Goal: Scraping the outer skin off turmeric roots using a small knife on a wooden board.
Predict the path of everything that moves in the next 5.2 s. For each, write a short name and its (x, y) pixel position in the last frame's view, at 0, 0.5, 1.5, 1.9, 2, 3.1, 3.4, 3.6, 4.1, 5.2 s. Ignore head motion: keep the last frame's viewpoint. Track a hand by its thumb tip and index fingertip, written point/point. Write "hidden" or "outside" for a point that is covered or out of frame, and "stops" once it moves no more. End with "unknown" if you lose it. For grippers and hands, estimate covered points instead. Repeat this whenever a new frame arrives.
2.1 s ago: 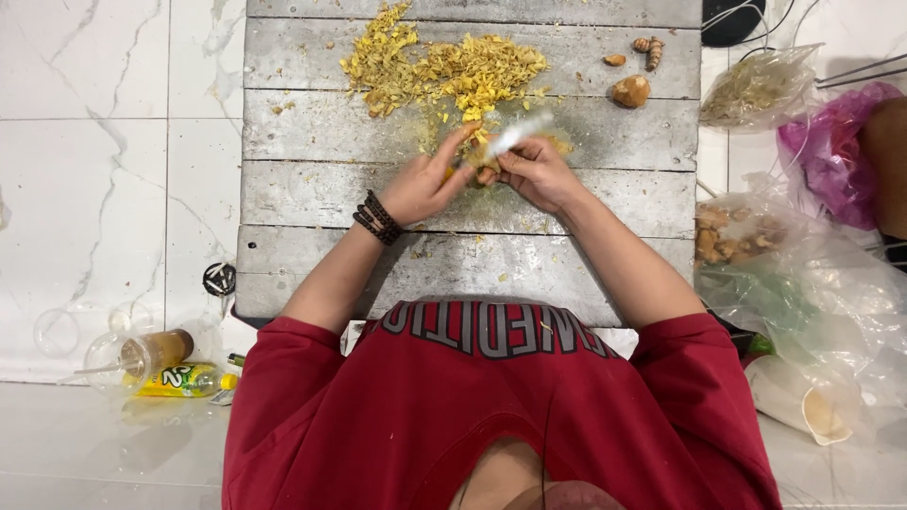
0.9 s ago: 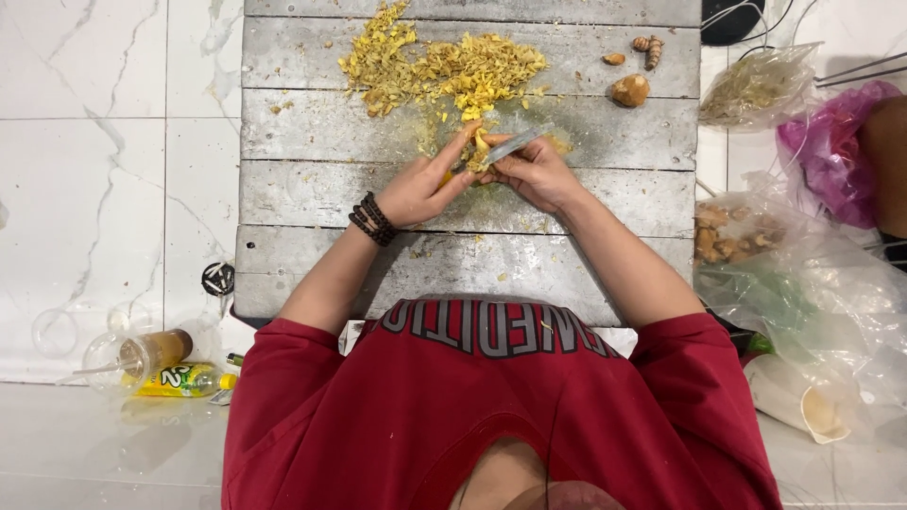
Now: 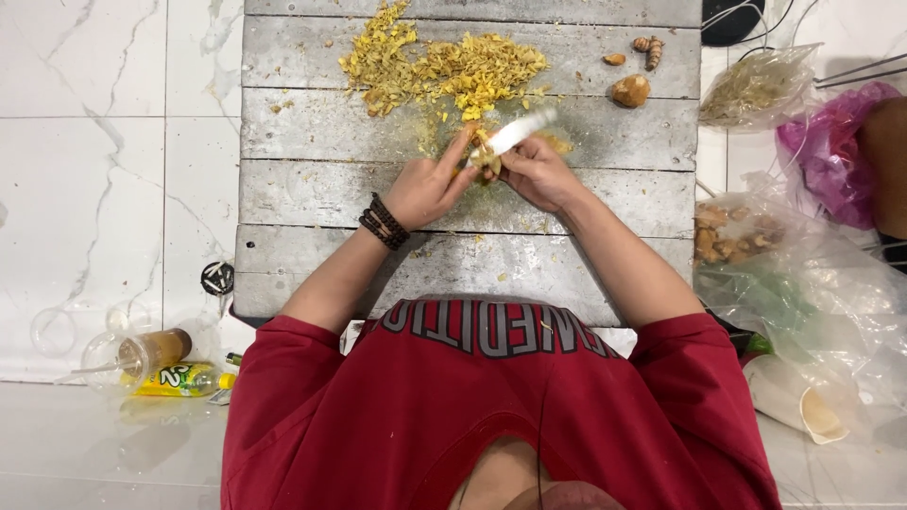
small knife with yellow handle: (499, 143) (499, 141) (501, 146) (498, 149) (503, 166) (501, 156) (499, 154) (492, 138) (503, 160) (498, 164)
left hand: (471, 165)/(471, 124) (476, 171)/(480, 131) (472, 171)/(482, 141) (472, 173)/(482, 138) (475, 185)/(481, 139) (474, 177)/(482, 138) (475, 170)/(482, 137) (467, 165)/(479, 140) (475, 178)/(484, 138) (479, 182)/(482, 138)

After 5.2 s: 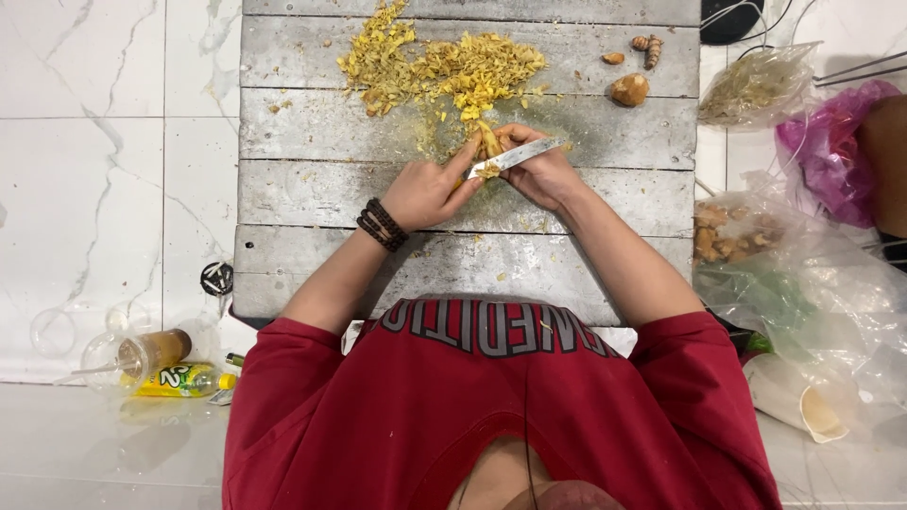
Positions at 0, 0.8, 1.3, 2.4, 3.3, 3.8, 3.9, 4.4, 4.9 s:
small knife with yellow handle: (496, 164) (494, 136) (482, 116) (494, 148) (492, 145) (492, 139) (492, 138) (493, 143) (493, 134)
left hand: (477, 182)/(480, 138) (475, 164)/(469, 116) (472, 148)/(454, 93) (471, 167)/(483, 124) (467, 161)/(478, 126) (466, 157)/(481, 124) (464, 155)/(483, 120) (468, 162)/(483, 125) (469, 156)/(485, 118)
right hand: (501, 138)/(493, 135) (504, 138)/(508, 115) (513, 131)/(506, 122) (494, 162)/(493, 127) (491, 161)/(487, 125) (496, 161)/(495, 125) stops

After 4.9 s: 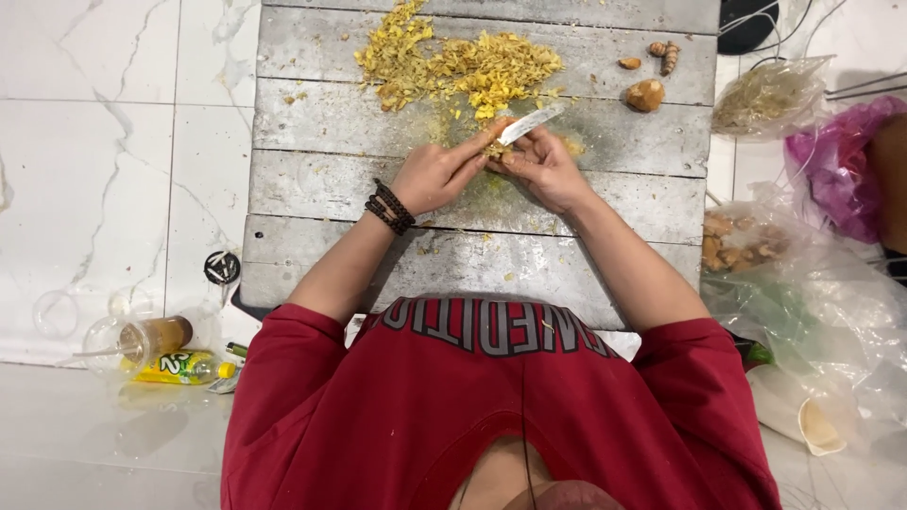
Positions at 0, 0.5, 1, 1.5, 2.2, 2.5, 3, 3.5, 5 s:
small knife with yellow handle: (507, 136) (508, 143) (486, 112) (483, 107) (463, 125) (475, 143) (450, 124) (464, 123) (469, 161)
peeled turmeric root: (497, 150) (499, 150) (548, 104) hidden hidden hidden (555, 100) stops
left hand: (482, 156)/(501, 119) (483, 162)/(498, 130) (454, 146)/(463, 92) (457, 139)/(455, 115) (431, 127)/(438, 121) (460, 136)/(467, 125) (437, 122)/(427, 117) (445, 121)/(428, 120) (443, 158)/(438, 158)
right hand: (505, 162)/(507, 124) (503, 162)/(508, 123) (565, 124)/(549, 86) (493, 146)/(500, 108) (521, 130)/(521, 119) (483, 150)/(493, 111) (466, 154)/(482, 118) (526, 120)/(529, 118) (516, 109)/(522, 70)

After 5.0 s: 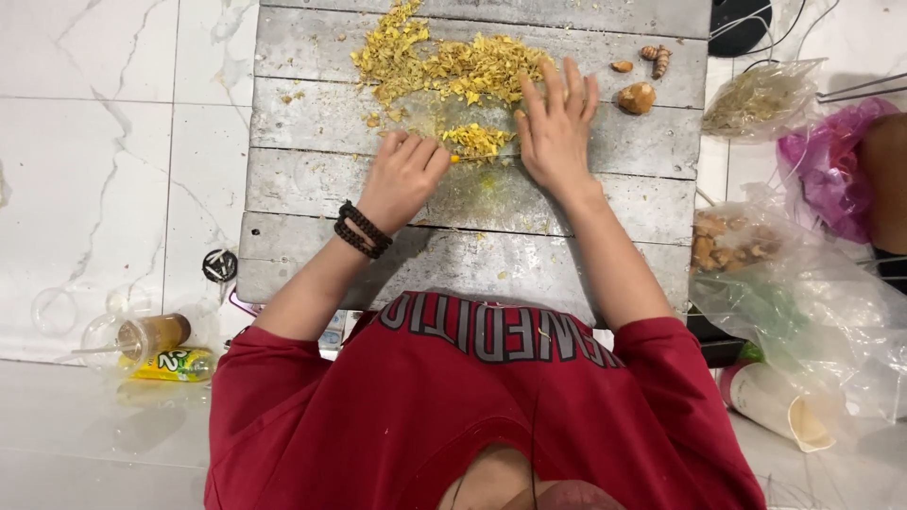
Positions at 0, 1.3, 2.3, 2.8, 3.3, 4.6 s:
small knife with yellow handle: (471, 159) (480, 127) (491, 117) (483, 121) (474, 132) (470, 149)
left hand: (444, 155)/(439, 155) (468, 111)/(450, 112) (471, 95)/(468, 93) (465, 100)/(453, 99) (458, 116)/(449, 127) (453, 136)/(442, 138)
right hand: (518, 107)/(524, 67) (533, 115)/(537, 78) (541, 111)/(540, 84) (536, 112)/(532, 85) (534, 115)/(533, 81) (526, 122)/(526, 84)

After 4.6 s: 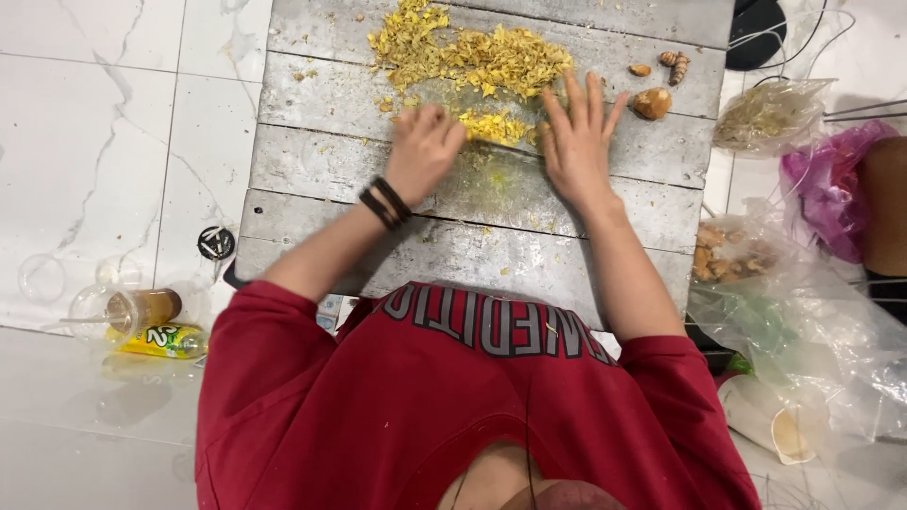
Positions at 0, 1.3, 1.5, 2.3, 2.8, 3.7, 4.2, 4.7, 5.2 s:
small knife with yellow handle: (482, 143) (494, 128) (496, 124) (496, 119) (493, 127) (488, 133) (488, 141) (491, 131) (496, 127)
left hand: (466, 129)/(455, 130) (469, 114)/(461, 111) (467, 108)/(465, 110) (475, 103)/(470, 98) (466, 111)/(463, 111) (476, 121)/(466, 130) (474, 126)/(466, 133) (471, 119)/(471, 117) (477, 111)/(477, 109)
right hand: (539, 121)/(543, 82) (549, 118)/(558, 83) (552, 116)/(562, 77) (551, 117)/(564, 79) (547, 117)/(558, 76) (543, 119)/(552, 81) stops

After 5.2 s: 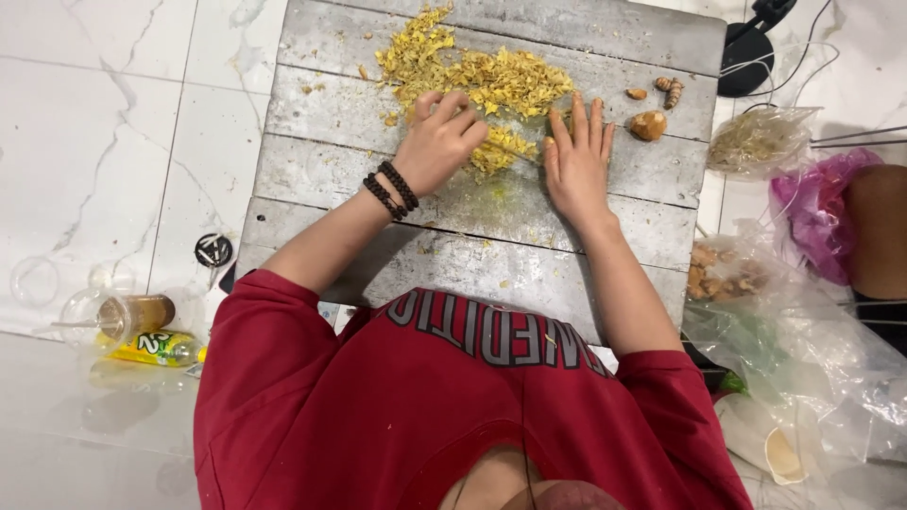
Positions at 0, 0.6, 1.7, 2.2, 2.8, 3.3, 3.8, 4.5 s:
small knife with yellow handle: (499, 144) (511, 136) (488, 156) (480, 158) (482, 163) (486, 157) (491, 150) (501, 141)
left hand: (481, 128)/(481, 126) (499, 117)/(494, 118) (478, 151)/(472, 146) (456, 156)/(440, 142) (462, 158)/(445, 160) (459, 148)/(455, 150) (462, 140)/(457, 143) (479, 126)/(487, 121)

